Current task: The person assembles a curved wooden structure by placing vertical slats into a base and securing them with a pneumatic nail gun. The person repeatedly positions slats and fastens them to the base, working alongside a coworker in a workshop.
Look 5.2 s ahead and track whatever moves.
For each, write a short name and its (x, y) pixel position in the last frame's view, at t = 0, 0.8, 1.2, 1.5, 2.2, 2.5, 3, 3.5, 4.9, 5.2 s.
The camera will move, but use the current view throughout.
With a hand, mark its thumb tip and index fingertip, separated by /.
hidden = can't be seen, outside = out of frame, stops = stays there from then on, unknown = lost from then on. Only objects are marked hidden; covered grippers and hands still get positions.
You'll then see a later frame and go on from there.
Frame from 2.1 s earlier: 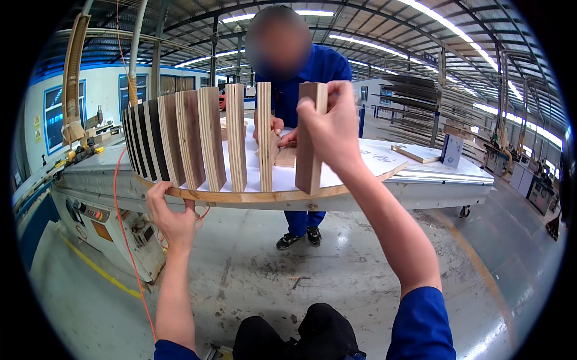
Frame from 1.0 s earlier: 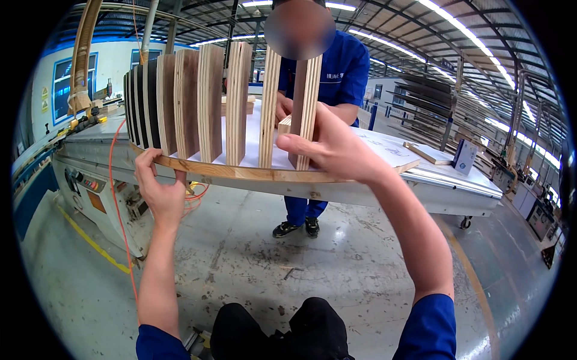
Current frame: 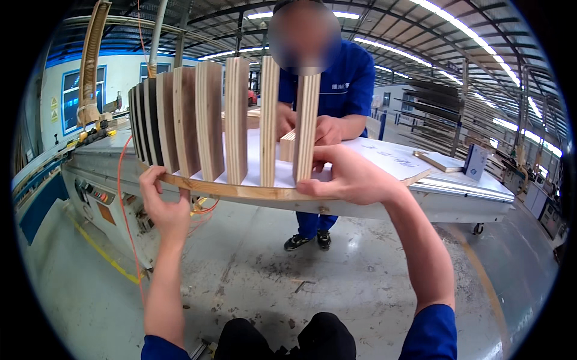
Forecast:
plywood slat: (306, 128) (311, 124) (316, 122) (317, 119) (314, 122) (313, 123) (312, 126) (312, 126) (311, 124) (310, 129)
right hand: (300, 188)/(304, 171) (308, 185)/(309, 171) (311, 188)/(316, 169) (312, 185)/(316, 168) (307, 186)/(315, 172) (308, 186)/(313, 172) (308, 187)/(314, 177) (309, 188)/(313, 176) (302, 189)/(305, 167) (305, 189)/(311, 176)

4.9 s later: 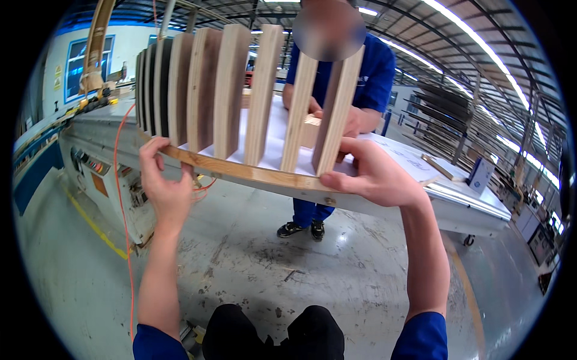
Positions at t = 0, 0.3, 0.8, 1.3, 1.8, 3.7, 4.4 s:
yellow pneumatic nail gun: (192, 338) (192, 338) (192, 338) (192, 338) (192, 338) (199, 336) (204, 350)
left hand: (184, 163)/(167, 140) (184, 163)/(169, 142) (182, 165)/(168, 142) (182, 163)/(168, 142) (186, 161)/(171, 141) (204, 331)/(199, 326) (217, 356)/(205, 344)
right hand: (322, 180)/(322, 157) (324, 181)/(328, 167) (321, 180)/(328, 168) (324, 181)/(328, 166) (405, 74)/(379, 59) unknown

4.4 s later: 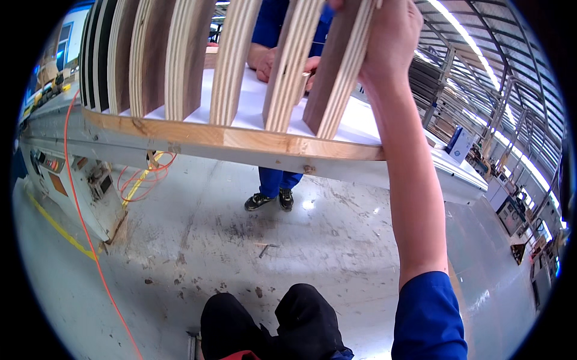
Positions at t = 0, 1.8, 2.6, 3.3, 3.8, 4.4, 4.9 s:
plywood slat: (343, 65) hidden (333, 80) (336, 66) (340, 62) (337, 57) (326, 56)
yellow pneumatic nail gun: (194, 345) (311, 227) (324, 229) (328, 237) (332, 244) (341, 258) (167, 355)
left hand: (207, 349)/(192, 338) (275, 216)/(296, 206) (284, 226)/(306, 210) (287, 231)/(307, 224) (288, 238)/(308, 230) (287, 241)/(305, 238) (130, 279)/(149, 244)

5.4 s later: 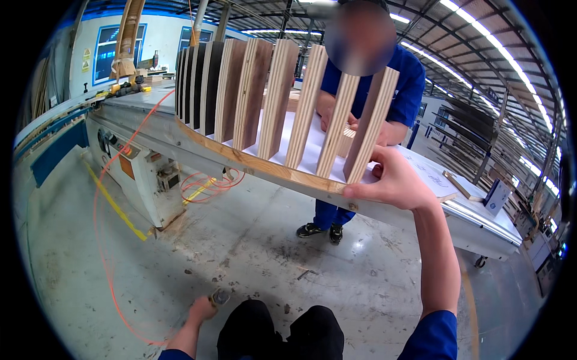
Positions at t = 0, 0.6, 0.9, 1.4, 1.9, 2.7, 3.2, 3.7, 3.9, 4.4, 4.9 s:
plywood slat: hidden hidden hidden hidden (387, 161) (406, 160) (417, 209) (400, 109) (395, 122) (392, 140) (426, 136)
yellow pneumatic nail gun: (216, 299) (222, 335) (227, 330) hidden hidden hidden hidden hidden hidden hidden hidden
curved wooden base with upright slats: (298, 155) (309, 158) (307, 157) (302, 154) (313, 156) (352, 168) stops
left hand: (216, 309)/(211, 304) (242, 331)/(233, 327) (242, 271)/(233, 258) (297, 177)/(277, 146) (285, 173)/(267, 145) (278, 170)/(264, 144) (276, 172)/(267, 146) (273, 170)/(265, 142) (340, 144)/(314, 77) (385, 116)/(369, 61) (417, 99)/(403, 45)
right hand: (347, 192)/(354, 166) (358, 188)/(366, 171) (352, 189)/(366, 170) (401, 137)/(374, 159) (393, 147)/(398, 143) (428, 172)/(426, 162) (457, 217)/(451, 199) (432, 155)/(423, 139) (425, 163)/(417, 148) (406, 194)/(396, 160) (428, 157)/(393, 156)

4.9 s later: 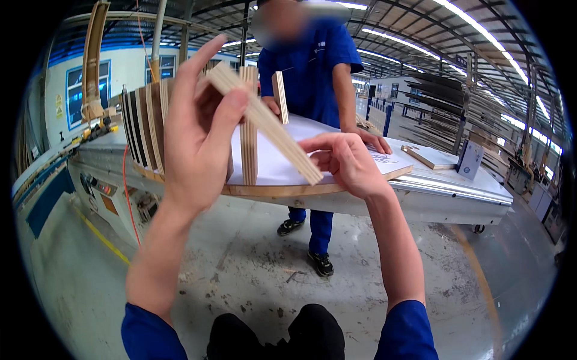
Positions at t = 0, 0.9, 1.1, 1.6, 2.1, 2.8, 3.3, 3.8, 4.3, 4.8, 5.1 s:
plywood slat: (265, 123) (290, 123) (291, 126) (309, 116) (302, 145) (230, 103) (236, 111) (311, 106) (286, 123) (291, 126) (290, 126)
left hand: (244, 92)/(230, 46) (256, 95)/(257, 58) (280, 107)/(275, 64) (319, 137)/(312, 84) (307, 163)/(297, 123) (241, 116)/(229, 81) (256, 149)/(234, 87) (292, 124)/(281, 52) (270, 95)/(259, 57) stops
right hand: (329, 139)/(298, 147) (281, 180)/(283, 160) (284, 183)/(284, 156) (301, 152)/(299, 121) (322, 110)/(319, 80) (301, 195)/(301, 164) (307, 151)/(301, 137) (288, 172)/(287, 135) (272, 182)/(281, 161) (282, 189)/(292, 174) (281, 189)/(291, 174)

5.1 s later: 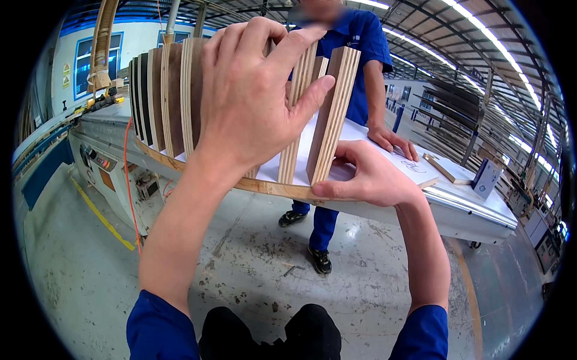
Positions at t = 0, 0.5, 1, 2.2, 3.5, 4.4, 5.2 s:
left hand: (321, 78)/(321, 32) (331, 80)/(345, 34) (311, 77)/(318, 33) (305, 80)/(318, 32) (305, 82)/(305, 34) stops
right hand: (316, 190)/(321, 171) (321, 191)/(323, 173) (321, 190)/(321, 170) (321, 192)/(321, 172) (317, 194)/(318, 169) (316, 190)/(318, 166) (360, 34)/(331, 28)

